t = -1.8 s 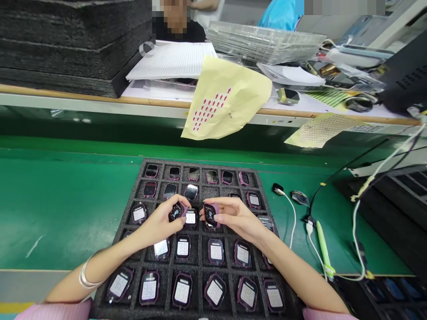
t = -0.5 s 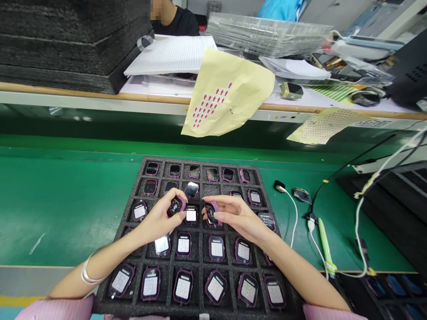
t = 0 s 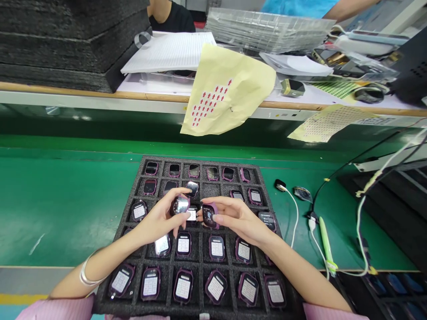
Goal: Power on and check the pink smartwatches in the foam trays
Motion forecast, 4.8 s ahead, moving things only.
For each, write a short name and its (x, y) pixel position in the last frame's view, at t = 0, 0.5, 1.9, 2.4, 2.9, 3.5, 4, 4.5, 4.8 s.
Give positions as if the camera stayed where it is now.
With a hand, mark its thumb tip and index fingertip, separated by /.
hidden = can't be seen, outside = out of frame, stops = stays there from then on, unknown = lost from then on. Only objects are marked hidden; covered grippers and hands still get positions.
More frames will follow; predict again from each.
pink smartwatch: (181, 205) (186, 205) (175, 209) (175, 207) (176, 206) (172, 203) (179, 202) (185, 205) (185, 206)
pink smartwatch: (209, 215) (211, 207) (211, 214) (212, 215) (211, 216) (213, 215) (211, 209) stops
left hand: (188, 212)/(189, 193) (185, 209)/(195, 191) (183, 216)/(184, 207) (181, 214)/(183, 206) (184, 213)/(184, 203) (182, 208)/(178, 199) (187, 209)/(186, 194) (184, 209)/(193, 191) (187, 209)/(194, 195)
right hand: (213, 217)/(202, 199) (214, 201)/(205, 189) (214, 220)/(206, 202) (215, 221)/(208, 203) (215, 223)/(206, 204) (215, 222)/(208, 204) (213, 210)/(206, 193) (214, 206)/(205, 188) (213, 206)/(205, 189)

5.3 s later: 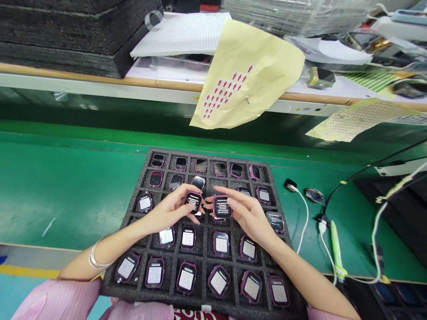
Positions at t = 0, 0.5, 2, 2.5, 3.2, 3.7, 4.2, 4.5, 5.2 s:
pink smartwatch: (193, 203) (192, 204) (181, 196) (180, 195) (180, 199) (178, 201) (176, 200) (178, 198) (174, 199)
pink smartwatch: (222, 206) (220, 204) hidden hidden hidden (215, 185) stops
pink smartwatch: (199, 183) (199, 183) (208, 190) (200, 198) (207, 198) (208, 202) (206, 203) (205, 201) (206, 207)
left hand: (198, 204)/(203, 193) (199, 206)/(202, 197) (191, 203)/(192, 183) (190, 200)/(191, 181) (189, 205)/(191, 193) (185, 207)/(188, 199) (184, 205)/(185, 197) (185, 205)/(187, 196) (182, 204)/(182, 194)
right hand: (226, 199)/(215, 187) (221, 206)/(214, 185) (207, 189)/(204, 178) (205, 196)/(195, 182) (211, 202)/(203, 184) (211, 206)/(202, 188) (208, 210)/(200, 190) (206, 206)/(199, 188) (207, 214)/(200, 194)

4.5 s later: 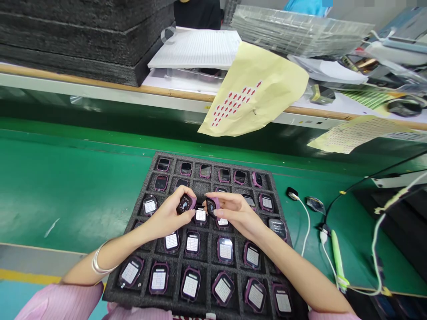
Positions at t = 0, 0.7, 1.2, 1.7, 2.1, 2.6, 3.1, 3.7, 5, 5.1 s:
pink smartwatch: (185, 204) (182, 204) (189, 199) (191, 201) (191, 200) (172, 184) (173, 197) (177, 199) (181, 202) (181, 202)
pink smartwatch: (213, 207) (213, 213) (213, 204) (215, 205) (214, 205) (203, 190) stops
pink smartwatch: (181, 183) hidden hidden hidden hidden hidden (187, 188) (203, 204) (203, 210) (204, 209)
left hand: (191, 210)/(194, 201) (190, 209)/(190, 199) (190, 194)/(197, 188) (191, 203)/(199, 189) (194, 204)/(199, 189) (178, 190)/(177, 174) (184, 201)/(183, 190) (185, 204)/(186, 193) (189, 206)/(190, 196) (188, 208)/(190, 198)
right hand: (213, 212)/(206, 194) (215, 220)/(207, 200) (217, 198)/(207, 188) (215, 205)/(209, 188) (212, 213)/(208, 188) (197, 197)/(193, 183) (179, 189)/(177, 190) (207, 201)/(198, 185) (208, 212)/(197, 195) (208, 215)/(198, 196)

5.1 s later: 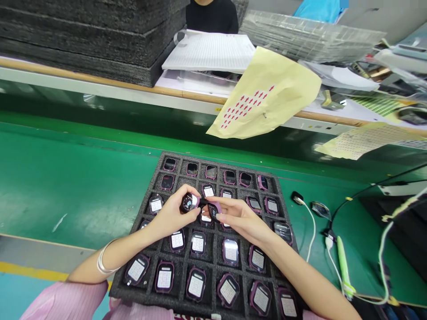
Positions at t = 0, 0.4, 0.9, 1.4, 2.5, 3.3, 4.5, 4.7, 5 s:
pink smartwatch: (214, 211) (219, 209) (220, 211) (219, 211) (221, 205) (218, 208) (222, 213) (222, 213) (226, 215)
left hand: (196, 209)/(199, 199) (195, 213)/(199, 205) (196, 212)/(196, 202) (197, 214)/(198, 204) (196, 206)/(205, 191) (200, 212)/(202, 198) (194, 215)/(198, 205) stops
right hand: (217, 216)/(207, 197) (220, 217)/(211, 197) (222, 221)/(212, 200) (221, 220)/(212, 199) (225, 201)/(215, 188) (225, 207)/(215, 189) (223, 221)/(218, 204) (223, 222)/(219, 204) (228, 224)/(223, 206)

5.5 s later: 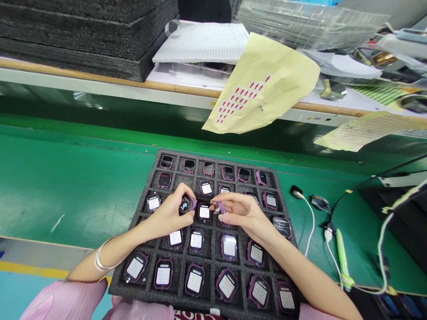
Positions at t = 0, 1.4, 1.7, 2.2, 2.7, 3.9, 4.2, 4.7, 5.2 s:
pink smartwatch: (187, 204) (194, 201) (195, 203) (195, 203) (193, 203) (175, 207) stops
pink smartwatch: (220, 209) (220, 202) (223, 206) (222, 206) (223, 206) (188, 182) stops
pink smartwatch: (164, 180) (164, 180) (164, 180) (164, 180) (164, 180) (164, 180) (162, 178) (169, 172) (170, 183)
pink smartwatch: (166, 162) (166, 162) (166, 162) (166, 162) (166, 162) (166, 162) (164, 160) (193, 162) (195, 181)
left hand: (191, 209)/(193, 199) (195, 203)/(200, 192) (195, 204)/(201, 192) (197, 205)/(202, 193) (201, 204)/(200, 195) (171, 185)/(166, 181) (171, 178)/(165, 178) (176, 167)/(179, 161) (181, 188)/(182, 172)
right hand: (220, 218)/(215, 200) (224, 197)/(214, 184) (223, 202)/(216, 185) (221, 205)/(215, 186) (226, 197)/(216, 186) (171, 164)/(169, 162) (160, 160)/(164, 160) (192, 157)/(189, 156) (199, 180)/(191, 169)

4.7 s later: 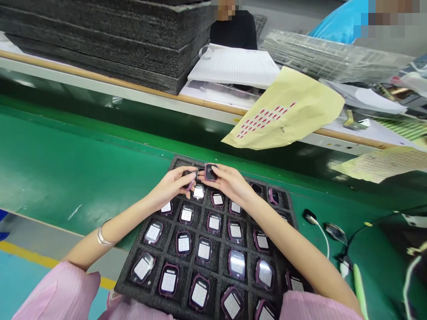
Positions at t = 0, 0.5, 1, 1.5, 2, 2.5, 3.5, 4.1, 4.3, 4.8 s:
pink smartwatch: (189, 180) (187, 190) (187, 192) (186, 191) (186, 191) (187, 192) (193, 189) (193, 190) (193, 191) (190, 189)
pink smartwatch: (211, 172) (211, 192) (213, 193) stops
left hand: (197, 175)/(197, 170) (195, 196)/(198, 181) (193, 198)/(197, 185) (190, 198)/(196, 185) (191, 197)/(196, 184) (190, 198)/(196, 186) (190, 194)/(197, 179) (195, 196)/(200, 181) (196, 195)/(200, 181) (195, 190)/(197, 180)
right hand: (212, 168)/(207, 166) (216, 192)/(208, 179) (217, 194)/(209, 182) (215, 197)/(209, 184) (213, 201)/(207, 187) (214, 200)/(208, 187) (219, 191)/(210, 182) (217, 195)/(211, 181) (217, 194)/(210, 182) (219, 188)/(210, 179)

